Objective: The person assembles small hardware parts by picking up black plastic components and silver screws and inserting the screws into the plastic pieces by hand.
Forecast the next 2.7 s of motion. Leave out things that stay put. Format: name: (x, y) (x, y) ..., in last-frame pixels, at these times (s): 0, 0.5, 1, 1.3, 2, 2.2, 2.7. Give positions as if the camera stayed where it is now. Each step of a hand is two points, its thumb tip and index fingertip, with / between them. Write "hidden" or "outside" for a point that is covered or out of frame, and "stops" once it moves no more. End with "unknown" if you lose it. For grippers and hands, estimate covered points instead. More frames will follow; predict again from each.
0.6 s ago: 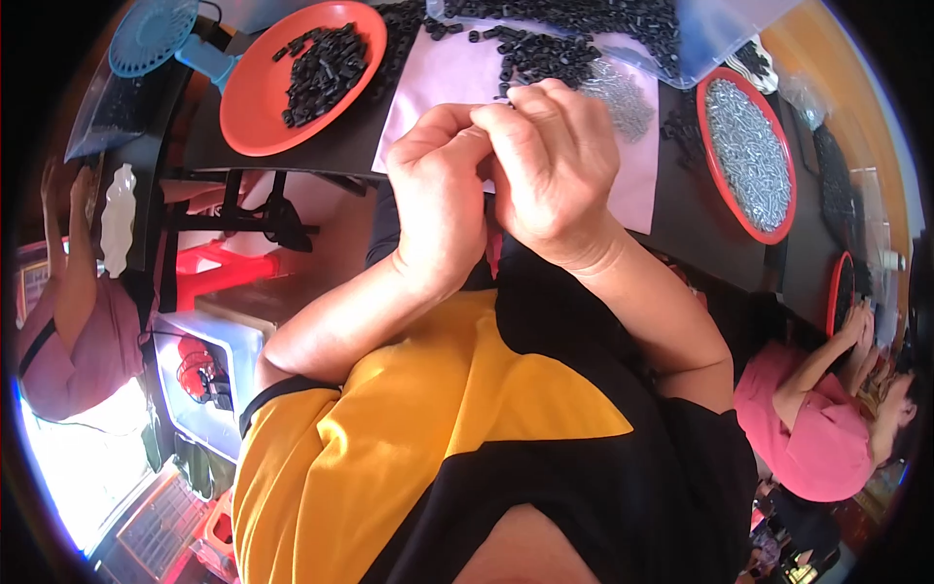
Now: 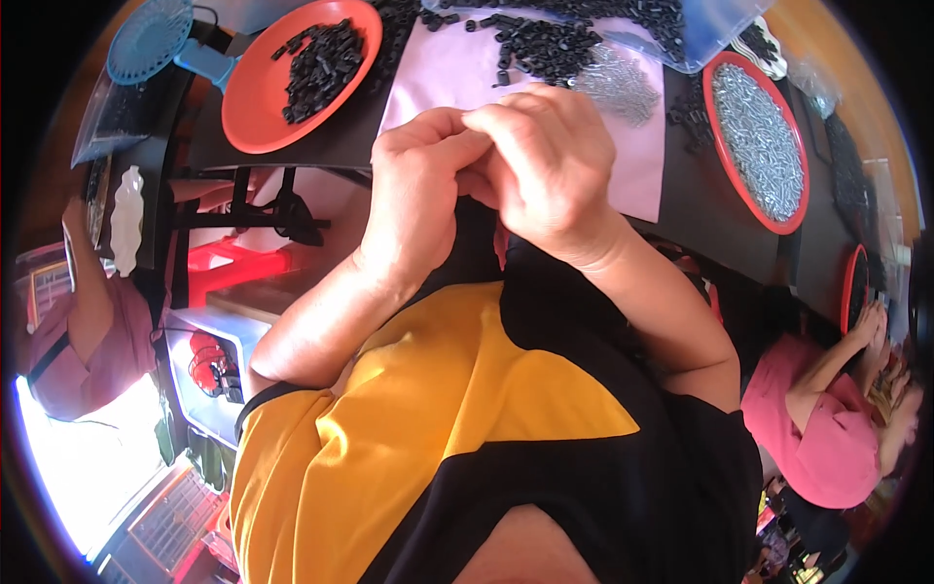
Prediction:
small black plastic piece: hidden (512, 127) (515, 142) (498, 132) (464, 113) (454, 107) hidden
left hand: (482, 126)/(497, 130) (502, 129)/(512, 132) (508, 127)/(512, 139) (502, 124)/(507, 137) (463, 130)/(479, 126) (428, 101)/(448, 107) (439, 76)/(440, 62)
right hand: (485, 146)/(485, 121) (540, 109)/(515, 107) (515, 130)/(511, 125) (495, 146)/(495, 135) (448, 139)/(462, 125) (463, 132)/(460, 104) (582, 79)/(585, 73)

